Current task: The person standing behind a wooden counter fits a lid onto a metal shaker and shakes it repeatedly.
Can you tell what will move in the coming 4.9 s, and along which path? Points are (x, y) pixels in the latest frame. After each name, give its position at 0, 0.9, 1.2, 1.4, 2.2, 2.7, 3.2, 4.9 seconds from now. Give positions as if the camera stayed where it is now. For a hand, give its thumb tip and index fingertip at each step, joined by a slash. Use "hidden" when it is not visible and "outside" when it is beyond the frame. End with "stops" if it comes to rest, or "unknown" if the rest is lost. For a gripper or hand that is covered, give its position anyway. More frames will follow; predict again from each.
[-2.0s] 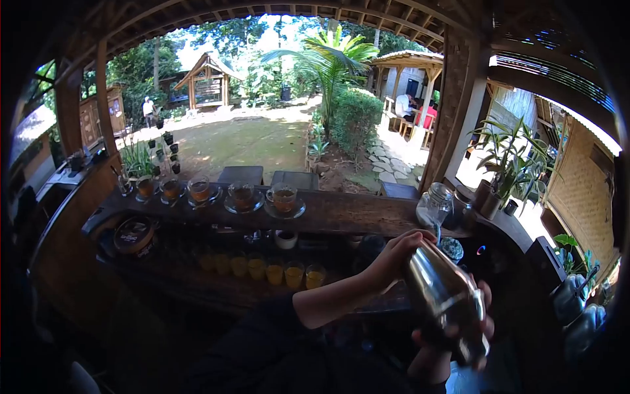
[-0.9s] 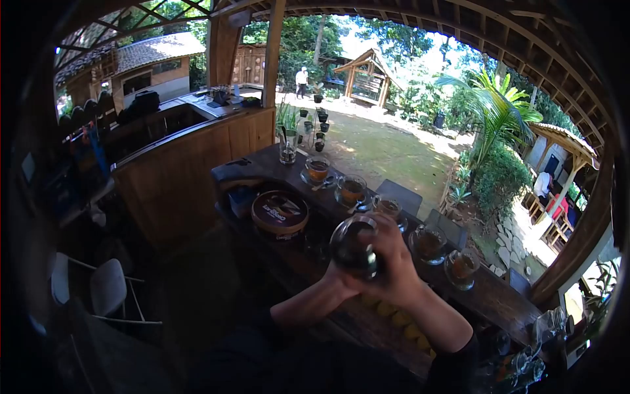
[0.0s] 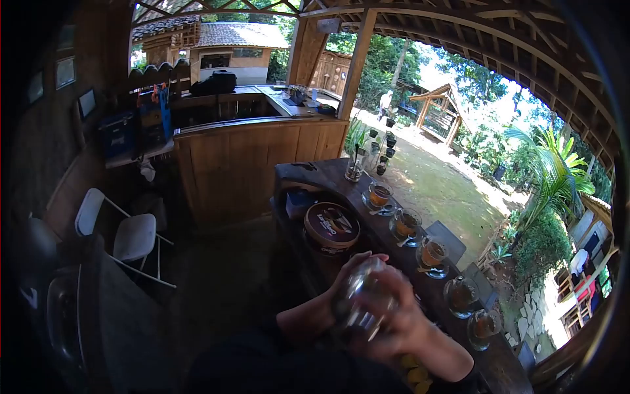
stainless steel cocktail shaker: (365, 300) outside (415, 386) outside (396, 276) (400, 315) outside (407, 352)
left hand: (363, 254)/(380, 259) (406, 388)/outside (400, 355)/(418, 358) (414, 321)/(442, 340) (390, 245)/(404, 252) (409, 270)/(426, 279) (444, 355)/(464, 362) (411, 291)/(430, 300)

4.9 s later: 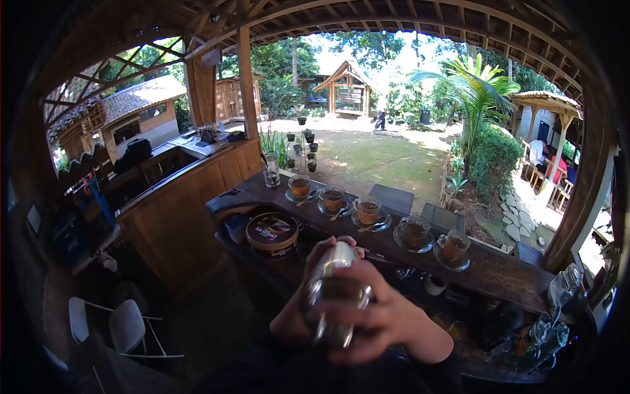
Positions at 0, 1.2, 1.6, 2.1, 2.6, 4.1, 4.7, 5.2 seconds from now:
stainless steel cocktail shaker: (337, 293) (420, 366) (417, 370) (390, 315) (315, 277) (444, 360) (398, 283) (388, 278)
left hand: (326, 244)/(348, 245) (402, 340)/(422, 334) (394, 335)/(412, 333) (371, 281)/(392, 282) (315, 226)/(335, 229) (429, 321)/(451, 315) (381, 282)/(397, 279) (372, 263)/(387, 259)
right hand: (338, 339)/(334, 351) outside outside (380, 364)/(386, 327) (312, 319)/(301, 313) (449, 393)/(464, 393) (399, 328)/(405, 295) (378, 322)/(391, 297)

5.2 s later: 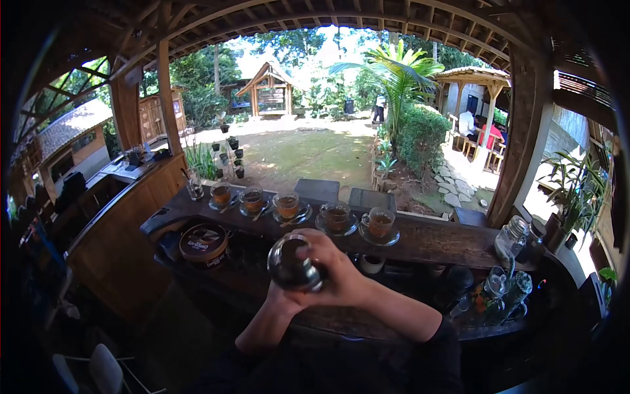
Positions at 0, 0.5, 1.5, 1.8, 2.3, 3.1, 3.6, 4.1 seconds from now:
stainless steel cocktail shaker: (295, 262) (364, 330) (391, 370) (317, 302) (249, 274) (298, 284) (376, 297) (307, 282)
left hand: (283, 251)/(297, 245) (349, 277)/(369, 280) (363, 297)/(387, 298) (307, 279)/(323, 274) (245, 235)/(259, 233) (289, 246)/(309, 244) (356, 261)/(373, 263) (296, 251)/(314, 246)
right hand: (292, 305)/(287, 277) (375, 377)/(378, 386) outside (324, 339)/(318, 328) (254, 310)/(231, 306) (316, 316)/(304, 312) (400, 332)/(405, 346) (319, 313)/(308, 310)

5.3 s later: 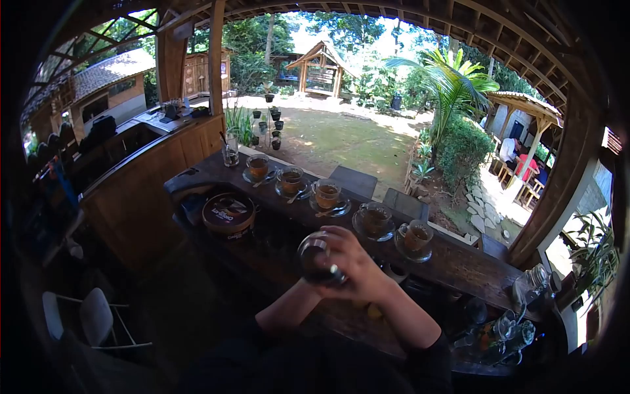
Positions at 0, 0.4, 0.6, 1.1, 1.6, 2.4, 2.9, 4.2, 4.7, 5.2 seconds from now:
stainless steel cocktail shaker: (323, 259) (355, 299) (348, 312) (293, 287) (277, 261) (477, 338) hidden (483, 347) (518, 340) (549, 373)
left hand: (319, 248)/(337, 242) (339, 253)/(355, 254) (337, 252)/(353, 254) (295, 221)/(315, 227) (287, 209)/(306, 215) (473, 281)/(476, 290) (574, 301)/(568, 318) (512, 253)/(520, 278) (508, 224)/(523, 234) (541, 310)/(559, 303)
right hand: (319, 294)/(316, 280) (364, 340)/(371, 348) (357, 356)/(356, 375) (299, 330)/(286, 351) (269, 306)/(253, 275) (433, 363)/(486, 373) unknown

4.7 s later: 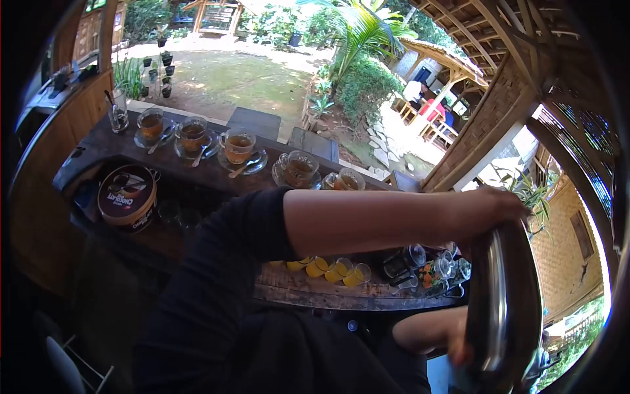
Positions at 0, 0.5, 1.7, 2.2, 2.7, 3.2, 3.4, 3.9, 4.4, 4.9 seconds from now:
stainless steel cocktail shaker: (503, 305) (510, 314) (426, 320) (285, 385) (163, 343) (124, 266) (125, 315) (224, 376) (358, 383) (394, 371)
left hand: (504, 212)/(508, 218) (503, 269)/(519, 265) (429, 264)/(435, 270) (240, 273)/(275, 276) (138, 226)/(165, 233) (125, 221)/(130, 195) (128, 203)/(156, 203) (172, 242)/(209, 252) (296, 305)/(330, 296) (350, 319)/(373, 314)
right hand: (476, 290)/(498, 322) (497, 298)/(513, 306) (442, 339)/(432, 290) outside outside (141, 303)/(111, 308) (158, 366)/outside outside outside (421, 387)/(443, 393)

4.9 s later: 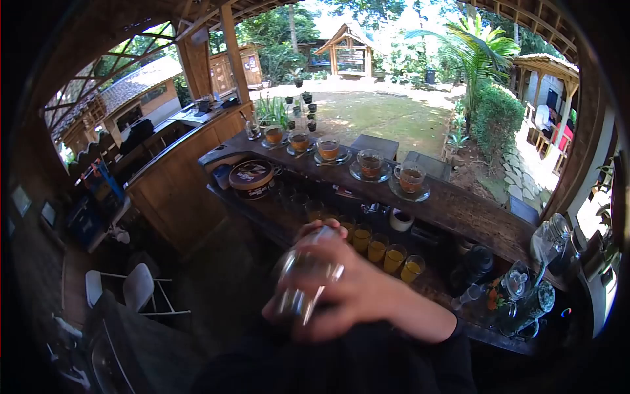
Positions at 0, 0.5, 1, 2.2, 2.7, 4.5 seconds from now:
stainless steel cocktail shaker: (306, 274) (280, 224) (242, 180) (223, 171) (256, 181) (269, 165)
left hand: (310, 223)/(332, 230) (278, 209)/(295, 203) (245, 182)/(246, 176) (240, 155)/(249, 153) (266, 177)/(275, 169) (276, 165)/(282, 158)
right hand: (315, 316)/(301, 313) (278, 257)/(276, 240) (235, 205)/(222, 181) (214, 186)/(199, 178) (242, 203)/(226, 184) (257, 188)/(251, 162)

